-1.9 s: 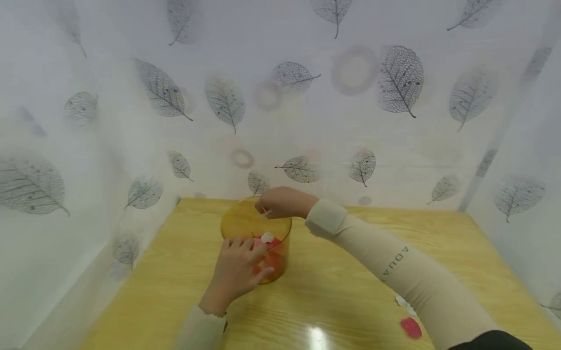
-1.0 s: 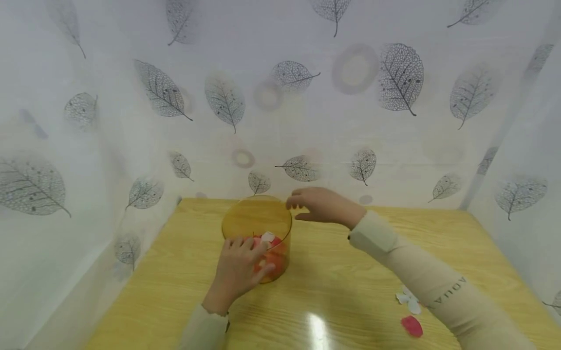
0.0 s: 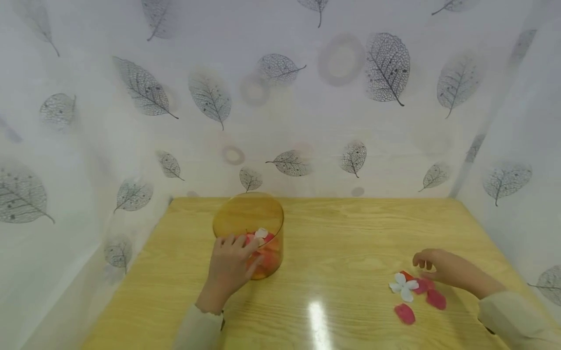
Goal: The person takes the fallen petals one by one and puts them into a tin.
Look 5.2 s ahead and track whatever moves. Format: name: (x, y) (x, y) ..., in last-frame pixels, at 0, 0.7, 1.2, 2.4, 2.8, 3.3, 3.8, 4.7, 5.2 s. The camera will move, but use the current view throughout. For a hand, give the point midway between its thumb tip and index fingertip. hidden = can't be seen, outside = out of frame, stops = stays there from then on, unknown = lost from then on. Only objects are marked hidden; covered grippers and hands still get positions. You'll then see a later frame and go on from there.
white flower-shaped petal: (403, 286) (401, 288) (394, 281) (320, 196) (263, 206) hidden hidden hidden hidden
orange-red petal: (407, 276) (407, 276) (407, 276) (407, 276) (407, 276) (407, 276) (407, 276) (407, 276) (390, 268)
right hand: (418, 275) (396, 291) (392, 286) (318, 201) (264, 211) (263, 218) (304, 215) (394, 262) (388, 271)

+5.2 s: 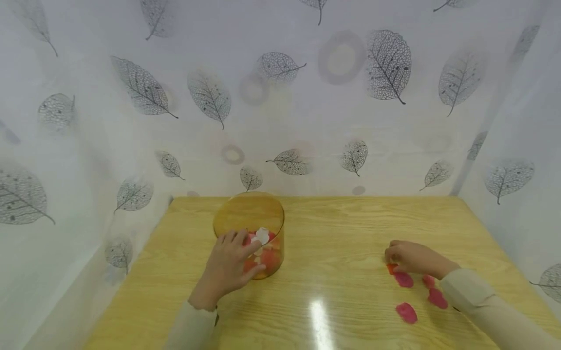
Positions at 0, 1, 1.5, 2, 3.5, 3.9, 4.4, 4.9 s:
orange-red petal: (392, 268) (387, 246) (328, 201) (256, 218) hidden hidden hidden hidden
right hand: (390, 270) (389, 245) (328, 204) (256, 219) (397, 291) (399, 315) stops

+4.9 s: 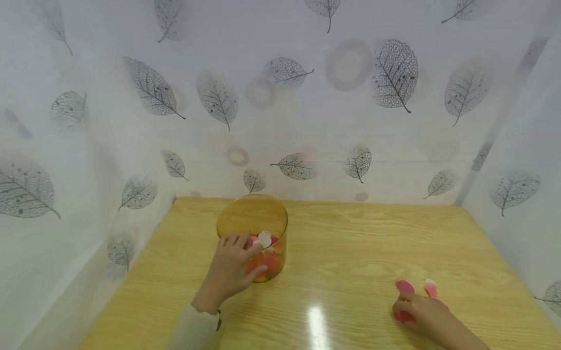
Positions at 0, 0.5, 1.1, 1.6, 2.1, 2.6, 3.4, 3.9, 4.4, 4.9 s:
magenta petal: (405, 317) (403, 315) (334, 225) (244, 216) hidden hidden hidden hidden hidden hidden
magenta petal: (405, 287) (405, 287) (405, 287) (405, 287) (405, 287) (405, 287) (405, 287) (406, 288) (406, 288) (403, 275)
right hand: (401, 320) (401, 317) (332, 231) (244, 219) (260, 214) (356, 235) (400, 293) (400, 295) (401, 293) (399, 279)

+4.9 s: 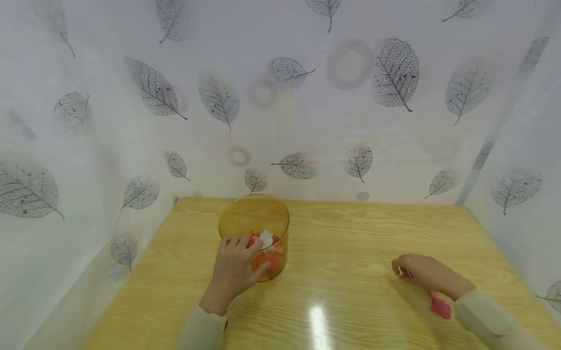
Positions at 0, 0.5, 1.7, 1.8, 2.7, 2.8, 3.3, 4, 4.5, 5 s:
magenta petal: (404, 274) (357, 214) hidden hidden hidden hidden hidden hidden hidden hidden
pink petal with white tip: (434, 294) (434, 294) (434, 294) (434, 294) (434, 294) (434, 294) (428, 282) (371, 221) (271, 208) hidden
right hand: (401, 279) (354, 220) (307, 216) (327, 222) (429, 287) (429, 288) (427, 286) (371, 225) (272, 208) (243, 230)

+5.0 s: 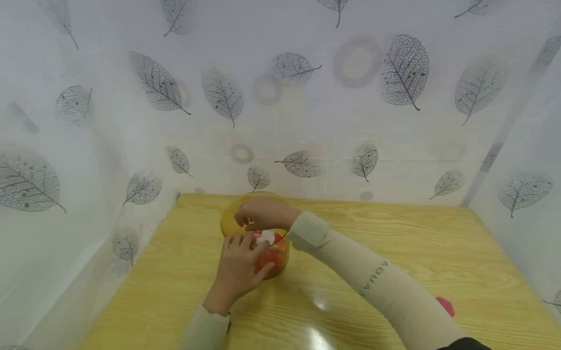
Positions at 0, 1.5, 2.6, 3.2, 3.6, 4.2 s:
magenta petal: (446, 306) (446, 306) (445, 307) (447, 303) (427, 268) (289, 210)
right hand: (246, 228) (426, 305) (434, 307) (442, 307) (419, 274) (283, 215)

